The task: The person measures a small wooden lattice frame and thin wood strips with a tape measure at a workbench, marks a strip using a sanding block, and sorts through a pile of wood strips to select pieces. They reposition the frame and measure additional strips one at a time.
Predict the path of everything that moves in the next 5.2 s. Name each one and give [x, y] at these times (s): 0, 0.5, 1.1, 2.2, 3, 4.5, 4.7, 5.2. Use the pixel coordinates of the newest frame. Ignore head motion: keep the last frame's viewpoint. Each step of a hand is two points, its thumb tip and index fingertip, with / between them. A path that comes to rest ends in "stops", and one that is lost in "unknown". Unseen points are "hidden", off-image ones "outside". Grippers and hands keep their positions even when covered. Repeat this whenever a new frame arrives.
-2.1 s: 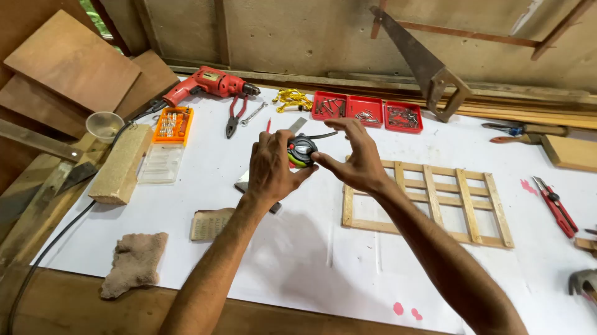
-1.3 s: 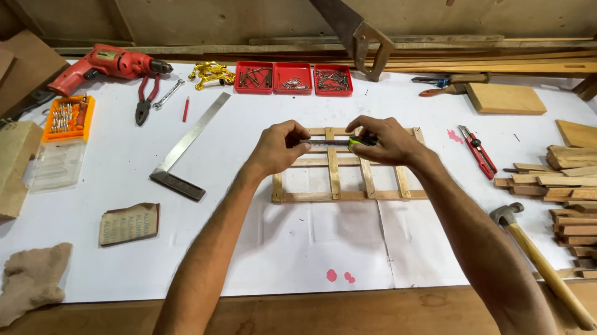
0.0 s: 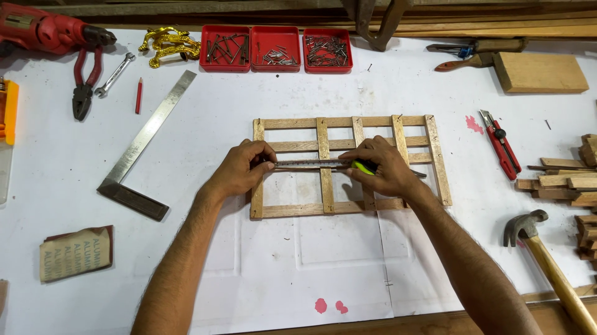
black and green tape measure: [365, 166] [374, 157] [421, 161] [445, 173] [316, 181] [221, 104] [211, 102] [213, 102]
left hand: [275, 167]/[273, 163] [288, 163]/[287, 154] [344, 171]/[341, 166] [414, 174]/[416, 165] [310, 233]/[314, 215] [197, 128]/[188, 98] [156, 139]/[139, 114] [109, 176]/[102, 173]
right hand: [348, 174]/[341, 159] [365, 175]/[365, 159] [416, 170]/[419, 158] [449, 205]/[466, 168] [319, 243]/[314, 198] [205, 122]/[198, 86] [197, 116]/[192, 88] [153, 200]/[153, 175]

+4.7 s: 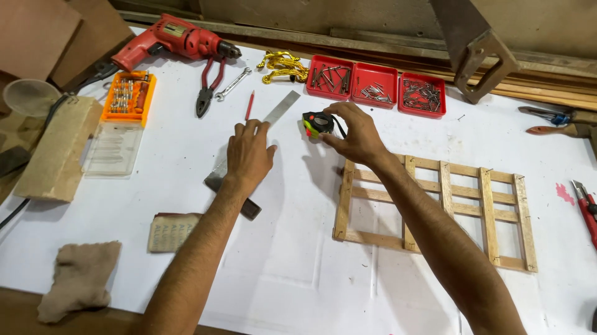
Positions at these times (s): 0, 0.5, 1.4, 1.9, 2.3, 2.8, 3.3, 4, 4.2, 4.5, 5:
metal try square: [266, 123] [241, 152] [473, 156] [485, 181] [466, 184] [457, 182] [458, 186] [401, 156] [332, 144] [297, 113] [305, 99]
left hand: [273, 150]/[266, 125] [229, 175]/[221, 170] [416, 129]/[427, 139] [434, 168]/[439, 180] [424, 174]/[430, 187] [421, 172]/[425, 185] [419, 176]/[426, 192] [336, 144]/[339, 162] [271, 141]/[279, 152] [252, 111]/[261, 118] [270, 94]/[271, 101]
right hand: [321, 138]/[325, 112] [274, 207]/[275, 184] [522, 242]/[497, 216] [554, 213]/[535, 209] [522, 209]/[521, 203] [513, 205]/[516, 204] [516, 210]/[517, 210] [488, 189]/[476, 188] [417, 167]/[407, 168] [374, 135]/[367, 137] [358, 119]/[355, 124]

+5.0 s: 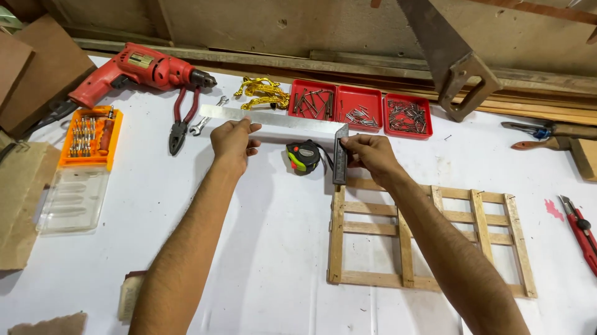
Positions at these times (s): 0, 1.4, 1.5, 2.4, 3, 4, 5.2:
metal try square: [287, 123] [304, 137] [305, 137] [313, 142] stops
wooden lattice frame: [428, 234] [428, 234] [428, 234] [430, 239] [429, 240] [310, 238] [316, 235]
left hand: [248, 119]/[249, 126] [271, 129]/[273, 141] [271, 128]/[273, 141] [362, 215]/[342, 199] [360, 216]/[344, 202] [217, 224]/[200, 209] [228, 218]/[213, 206]
right hand: [345, 141]/[342, 145] [367, 142]/[361, 134] [367, 144]/[361, 134] [499, 234]/[509, 217] [523, 256]/[536, 240] [401, 239]/[412, 220] [403, 235]/[414, 221]

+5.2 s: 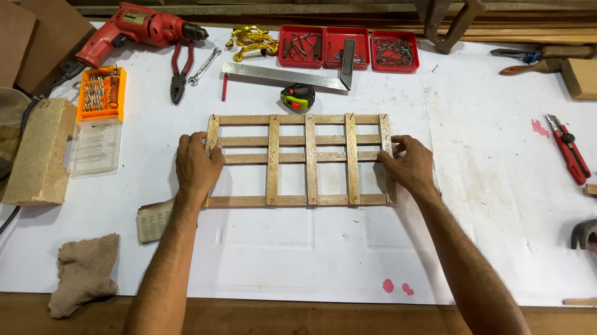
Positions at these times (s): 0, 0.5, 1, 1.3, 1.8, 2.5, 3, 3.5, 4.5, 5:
left hand: [219, 148]/[205, 138] [260, 151]/[245, 128] [297, 165]/[292, 154] [296, 165]/[293, 159] [298, 168]/[287, 147] [531, 168]/[548, 134] outside outside outside outside
right hand: [381, 154]/[393, 142] [350, 157]/[357, 138] [326, 163]/[328, 155] [326, 162]/[327, 156] [331, 170]/[332, 150] outside outside outside outside outside

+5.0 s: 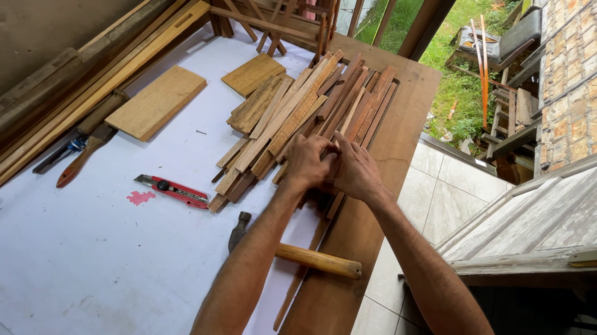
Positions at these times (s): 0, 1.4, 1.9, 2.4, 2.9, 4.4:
short wood strip: [351, 115] [95, 231] outside outside outside [20, 299]
left hand: [334, 156]/[331, 148] [2, 262]/[23, 228] outside outside outside outside
right hand: [321, 183]/[339, 131] [158, 295]/[134, 287] outside outside outside outside

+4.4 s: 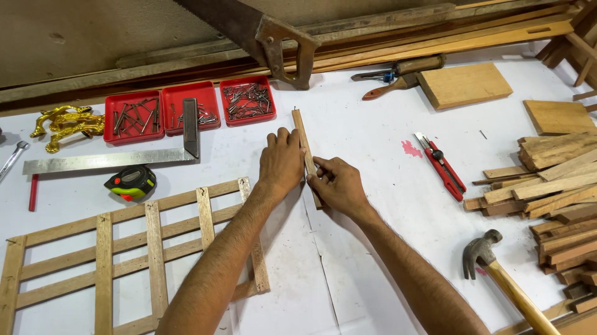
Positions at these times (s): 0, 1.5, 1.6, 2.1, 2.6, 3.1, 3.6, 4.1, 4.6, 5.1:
short wood strip: [308, 159] [297, 164] stops
folded sandpaper sheet: hidden outside outside outside outside outside [362, 302] [340, 220] [314, 196] [304, 161]
left hand: [305, 150]/[294, 132] outside outside outside outside [218, 303]/[258, 316] [344, 307]/[344, 265] [328, 227]/[330, 210] [297, 210]/[308, 190] [290, 177]/[299, 158]
right hand: [310, 178]/[314, 159] outside outside outside outside [292, 256]/[251, 291] [392, 256]/[388, 239] [347, 214]/[335, 200] [327, 212]/[318, 198] [314, 177]/[307, 161]

